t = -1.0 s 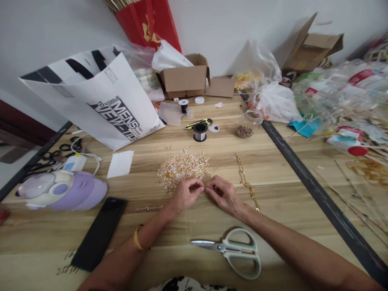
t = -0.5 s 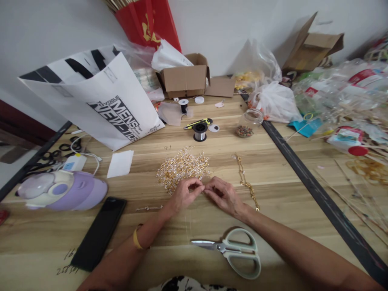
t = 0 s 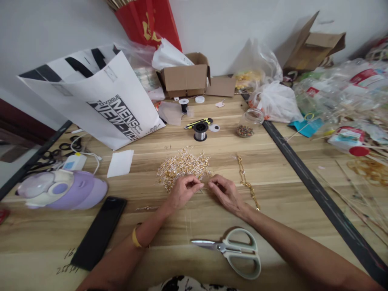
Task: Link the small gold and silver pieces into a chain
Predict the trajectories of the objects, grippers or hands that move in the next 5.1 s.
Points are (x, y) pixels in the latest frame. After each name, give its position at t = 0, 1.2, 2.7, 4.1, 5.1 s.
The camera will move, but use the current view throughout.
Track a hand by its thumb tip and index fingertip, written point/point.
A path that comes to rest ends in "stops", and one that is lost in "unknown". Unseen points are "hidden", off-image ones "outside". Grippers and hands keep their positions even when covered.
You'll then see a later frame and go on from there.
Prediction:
left hand: (203, 185)/(201, 190) (204, 185)/(200, 190) (197, 191)/(196, 193) (194, 187)/(199, 187) (198, 187)/(202, 187)

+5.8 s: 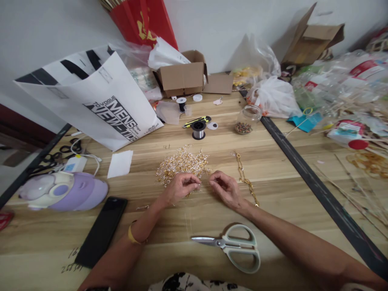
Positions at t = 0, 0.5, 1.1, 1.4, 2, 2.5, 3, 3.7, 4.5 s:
short gold and silver chain: (209, 181) (208, 181) (198, 182) (198, 180) (202, 178) (201, 184) (199, 188) (200, 183) (199, 187)
left hand: (199, 185)/(201, 185) (197, 187)/(200, 191) (200, 187)/(198, 186) (200, 186)/(198, 182) (201, 186)/(201, 187) (203, 186)/(199, 187) stops
right hand: (210, 182)/(211, 185) (210, 182)/(211, 185) (200, 185)/(200, 188) (199, 180)/(202, 183) (203, 173)/(205, 176) (203, 174)/(204, 176) (200, 185)/(200, 187) (202, 180)/(202, 182) (202, 187)/(202, 190)

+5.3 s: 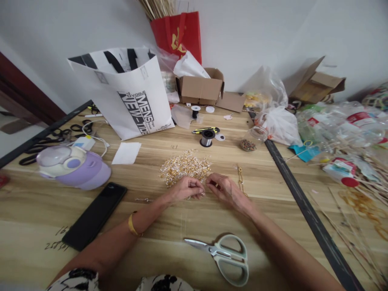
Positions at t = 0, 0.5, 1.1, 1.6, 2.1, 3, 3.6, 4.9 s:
right hand: (209, 185)/(208, 188) (206, 188)/(204, 192) (206, 187)/(205, 191) (208, 187)/(207, 191) (207, 188)/(205, 192) (209, 192)/(209, 196) (206, 189)/(205, 192) (207, 187)/(209, 191)

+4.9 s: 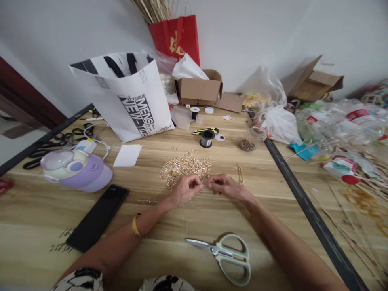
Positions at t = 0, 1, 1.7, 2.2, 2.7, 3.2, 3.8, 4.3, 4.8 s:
right hand: (207, 187)/(210, 191) (202, 188)/(202, 189) (205, 182)/(205, 187) (206, 181)/(208, 186) (205, 183)/(206, 188) (208, 185)/(209, 189) (209, 183)/(206, 186) (205, 183)/(201, 184) (205, 181)/(204, 183)

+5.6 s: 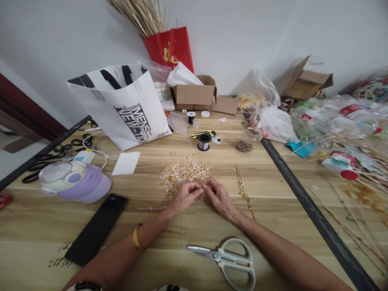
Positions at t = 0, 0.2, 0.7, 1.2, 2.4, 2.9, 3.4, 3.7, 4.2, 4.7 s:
small gold and silver link piece: hidden hidden hidden hidden hidden (190, 190) (197, 189) (200, 191) stops
left hand: (207, 191)/(204, 195) (205, 192)/(203, 197) (192, 187)/(194, 188) (180, 189)/(184, 192) (181, 197)/(179, 203) (189, 191)/(189, 191) (199, 193)/(196, 190) (202, 195)/(199, 193) stops
right hand: (203, 186)/(204, 190) (203, 187)/(203, 190) (204, 193)/(207, 196) stops

